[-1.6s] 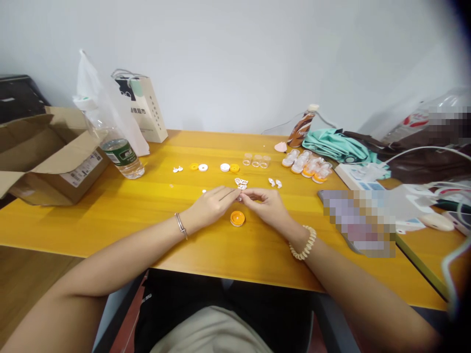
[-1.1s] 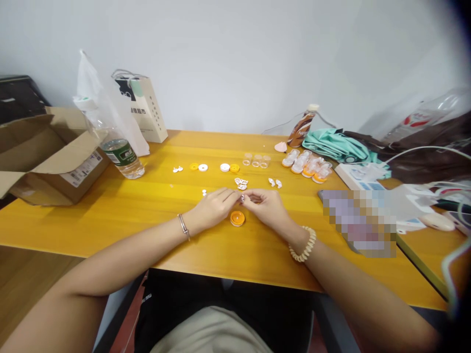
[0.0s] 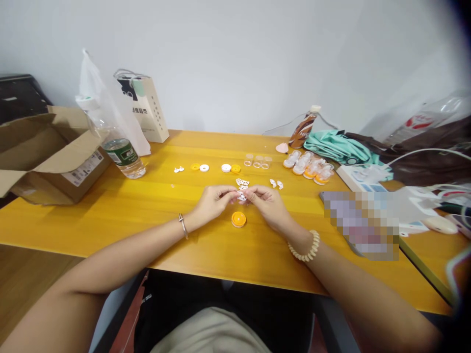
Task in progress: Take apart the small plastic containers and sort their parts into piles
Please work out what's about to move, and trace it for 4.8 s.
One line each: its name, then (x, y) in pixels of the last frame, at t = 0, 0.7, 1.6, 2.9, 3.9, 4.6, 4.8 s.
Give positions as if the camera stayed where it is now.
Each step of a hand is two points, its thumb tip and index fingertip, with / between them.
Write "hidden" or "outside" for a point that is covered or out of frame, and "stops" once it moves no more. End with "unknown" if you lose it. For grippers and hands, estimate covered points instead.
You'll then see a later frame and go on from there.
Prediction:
small white plastic insert: (241, 197) (240, 196) (242, 196) (246, 201) (241, 195) (292, 177) (290, 183)
left hand: (239, 193)/(242, 198) (239, 192)/(240, 197) (237, 191)/(239, 203) (233, 191)/(226, 200) (237, 198)/(234, 201) stops
right hand: (245, 191)/(242, 197) (244, 193)/(241, 191) (242, 200)/(236, 195) (253, 189)/(251, 189) (244, 194)/(242, 191) (291, 174)/(295, 174) (288, 182)/(292, 180)

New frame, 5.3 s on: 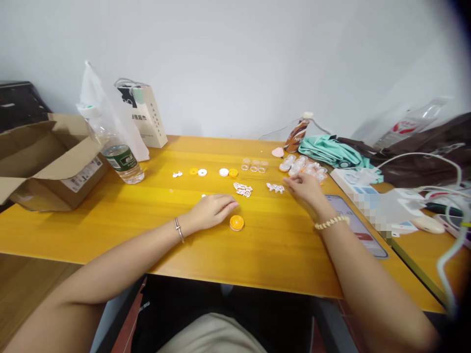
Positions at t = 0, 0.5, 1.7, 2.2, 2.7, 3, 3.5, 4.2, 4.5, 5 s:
orange round cap: (236, 223) (237, 220) (226, 178) stops
left hand: (236, 205)/(237, 208) (240, 232)/(233, 220) (229, 180)/(222, 176) (239, 225)/(243, 223) (238, 218)/(241, 219) (239, 223)/(237, 221) (239, 223)/(236, 221) (212, 194)/(212, 197) (205, 194)/(204, 198) (214, 195)/(210, 198)
right hand: (282, 180)/(288, 183) (238, 237)/(239, 219) (240, 227)/(239, 217) stops

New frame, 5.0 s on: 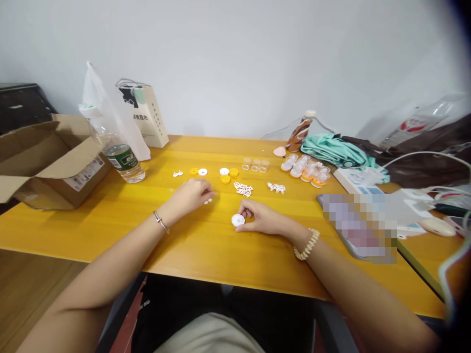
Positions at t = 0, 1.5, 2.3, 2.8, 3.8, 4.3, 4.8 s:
left hand: (214, 194)/(210, 197) (241, 216)/(237, 217) (241, 217)/(236, 214) (238, 214)/(234, 213) (209, 199)/(202, 200) (236, 216)/(233, 213) (232, 214)/(229, 215)
right hand: (238, 230)/(241, 218) (239, 222)/(240, 216) stops

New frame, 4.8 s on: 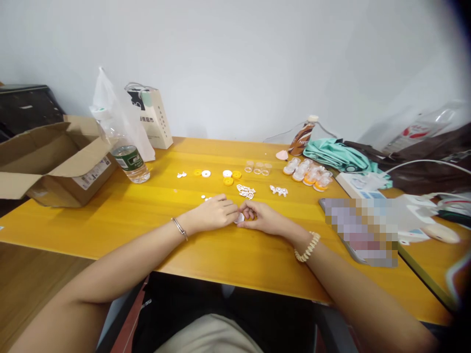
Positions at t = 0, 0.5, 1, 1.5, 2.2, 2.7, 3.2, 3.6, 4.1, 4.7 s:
left hand: (234, 215)/(231, 216) (236, 216)/(234, 218) (238, 220)/(236, 220) (236, 219)/(237, 218) (237, 218)/(232, 218) (237, 220)/(240, 220) (236, 220)/(238, 218) (237, 215)/(238, 216) (237, 210)/(236, 209) (237, 210)/(234, 209)

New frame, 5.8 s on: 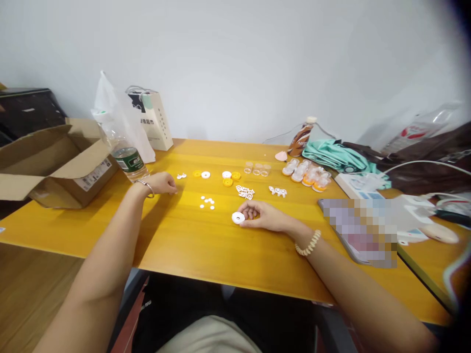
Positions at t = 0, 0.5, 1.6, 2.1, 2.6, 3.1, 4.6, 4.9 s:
white round base disc: (238, 218) (242, 212) (197, 180) stops
small white spindle piece: hidden (238, 221) (238, 221) (236, 224) (201, 196) (178, 178) stops
small clear container with white base: (298, 175) (298, 175) (298, 175) (297, 175) (295, 181) (292, 186) (245, 212) (244, 213)
left hand: (175, 191)/(171, 193) (236, 219)/(243, 217) (234, 216)/(241, 211) (237, 222)/(241, 226) (179, 169)/(182, 169) (174, 178)/(178, 176) (251, 231)/(238, 217) (246, 226)/(236, 217)
right hand: (241, 224)/(239, 216) (242, 217)/(239, 212) (254, 192)/(255, 198) (294, 182)/(297, 168) (297, 178)/(294, 175) (293, 183)/(291, 178) (234, 222)/(245, 211) (236, 217)/(249, 220)

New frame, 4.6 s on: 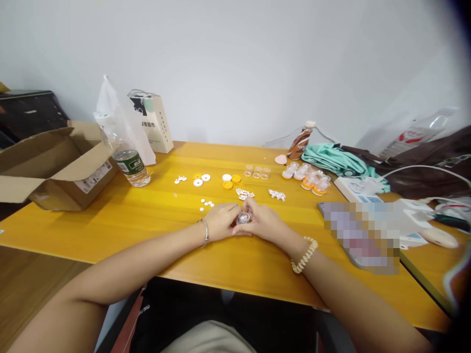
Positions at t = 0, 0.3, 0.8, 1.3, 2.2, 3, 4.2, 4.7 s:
pile of white plastic clips: (245, 194) (245, 194) (245, 194) (245, 194) (246, 197) (255, 201) stops
left hand: (251, 235)/(238, 220) (246, 229)/(236, 220) (243, 231)/(236, 221) (241, 234)/(239, 221) (248, 233)/(236, 222) (247, 234)/(237, 222) (247, 234)/(239, 221) (241, 232)/(240, 220)
right hand: (234, 225)/(245, 214) (235, 220)/(249, 223) (238, 222)/(243, 218) (237, 226)/(242, 217) (243, 203)/(237, 196) (277, 190)/(272, 185) (249, 201)/(246, 196) (238, 225)/(238, 208)

